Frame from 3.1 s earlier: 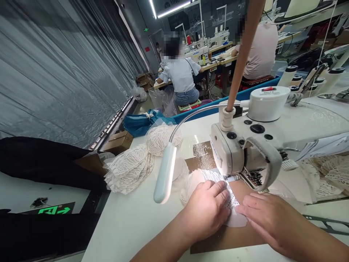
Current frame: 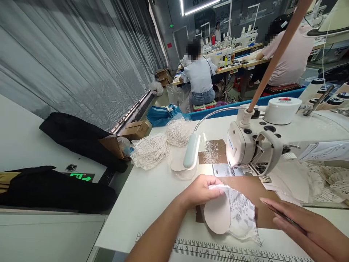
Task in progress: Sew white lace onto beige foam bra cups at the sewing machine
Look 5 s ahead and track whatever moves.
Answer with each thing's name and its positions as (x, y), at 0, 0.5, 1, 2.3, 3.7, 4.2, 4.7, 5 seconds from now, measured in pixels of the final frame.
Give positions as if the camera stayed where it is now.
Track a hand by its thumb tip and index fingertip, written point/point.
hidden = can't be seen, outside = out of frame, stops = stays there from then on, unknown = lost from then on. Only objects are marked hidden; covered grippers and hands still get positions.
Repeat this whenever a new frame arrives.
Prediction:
black thread snips: hidden (242, 195) (233, 191) (247, 195) (240, 193) (248, 188) (249, 207) (250, 212)
beige foam bra cup with white lace: (230, 212) (225, 216) (225, 213) (232, 192) (224, 176) (224, 194) (230, 222) (235, 230)
left hand: (227, 193)/(224, 193) (230, 198)/(231, 195) (230, 199)/(230, 199) (226, 177)/(228, 174) (219, 180)/(229, 172) (226, 206)/(227, 188) (217, 206)/(217, 192) (226, 200)/(223, 203)

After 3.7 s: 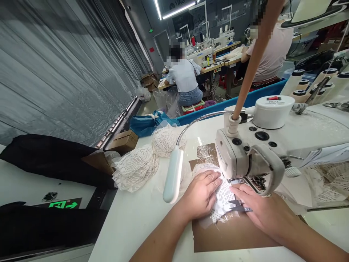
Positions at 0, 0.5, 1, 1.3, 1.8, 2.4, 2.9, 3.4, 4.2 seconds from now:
black thread snips: (240, 207) (249, 199) (254, 227) (255, 234) (247, 209) (252, 210) (234, 216) (232, 205) (237, 210)
beige foam bra cup with white lace: (219, 194) (223, 219) outside outside (247, 251) outside (281, 261) stops
beige foam bra cup with white lace: (182, 179) (182, 179) (182, 179) (182, 179) (190, 197) (202, 228) (205, 242) (218, 249) (217, 250)
left hand: (216, 194)/(226, 183) (227, 228)/(226, 203) (216, 238)/(215, 213) (225, 228)/(223, 227) (189, 189)/(189, 182) (201, 201)/(197, 204) (206, 211)/(205, 209) (217, 222)/(215, 217) (223, 216)/(225, 211)
right hand: (252, 203)/(230, 189) (245, 200)/(231, 187) (242, 226)/(225, 204) (246, 234)/(226, 211) (254, 211)/(232, 194) (238, 213)/(229, 203) (223, 220)/(230, 225) (220, 205)/(230, 217) (228, 214)/(222, 209)

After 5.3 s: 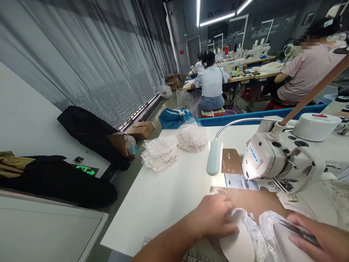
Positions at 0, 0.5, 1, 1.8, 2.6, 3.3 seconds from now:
beige foam bra cup with white lace: hidden hidden (188, 138) (194, 133) stops
beige foam bra cup with white lace: (240, 239) (181, 224) (156, 151) (164, 150) stops
beige foam bra cup with white lace: hidden hidden hidden (322, 194) (325, 196) (309, 260)
left hand: (238, 232)/(231, 221) (175, 206)/(178, 207) (169, 157)/(168, 143) (319, 224)/(347, 212) (322, 203)/(332, 192) outside/(292, 233)

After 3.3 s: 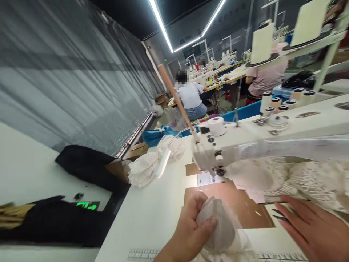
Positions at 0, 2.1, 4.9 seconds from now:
black thread snips: (284, 216) (312, 226) (312, 226)
beige foam bra cup with white lace: (218, 224) (158, 211) (158, 211)
left hand: (217, 224)/(212, 208) outside/(198, 227) outside
right hand: (281, 225)/(271, 208) outside outside

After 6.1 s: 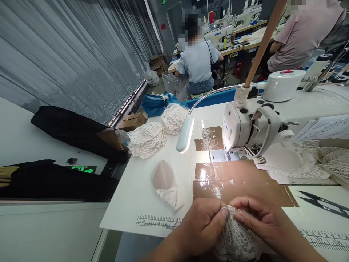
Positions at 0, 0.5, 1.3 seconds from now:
beige foam bra cup with white lace: (236, 236) (236, 237) (221, 206)
left hand: (229, 210)/(222, 226) (236, 220)/(231, 222) (209, 181)/(203, 189)
right hand: (232, 212)/(230, 213) (237, 209)/(240, 223) (253, 191)/(245, 191)

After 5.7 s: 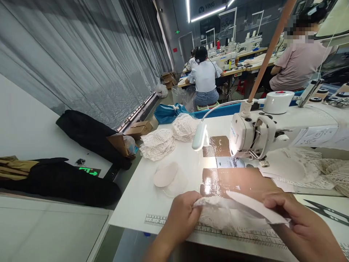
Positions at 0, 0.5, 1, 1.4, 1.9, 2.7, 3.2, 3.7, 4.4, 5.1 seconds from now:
beige foam bra cup with white lace: (240, 211) (252, 233) (253, 224) (243, 222) (231, 216) (234, 228) (233, 229) (237, 225) (197, 162) (229, 175)
left hand: (208, 205)/(208, 216) (224, 240)/(218, 191) (232, 233)/(231, 202) (218, 203)/(224, 202) (205, 192)/(220, 199) (233, 234)/(229, 221) (237, 219)/(235, 218) (239, 214)/(239, 216) (201, 157)/(201, 168) (240, 174)/(240, 181)

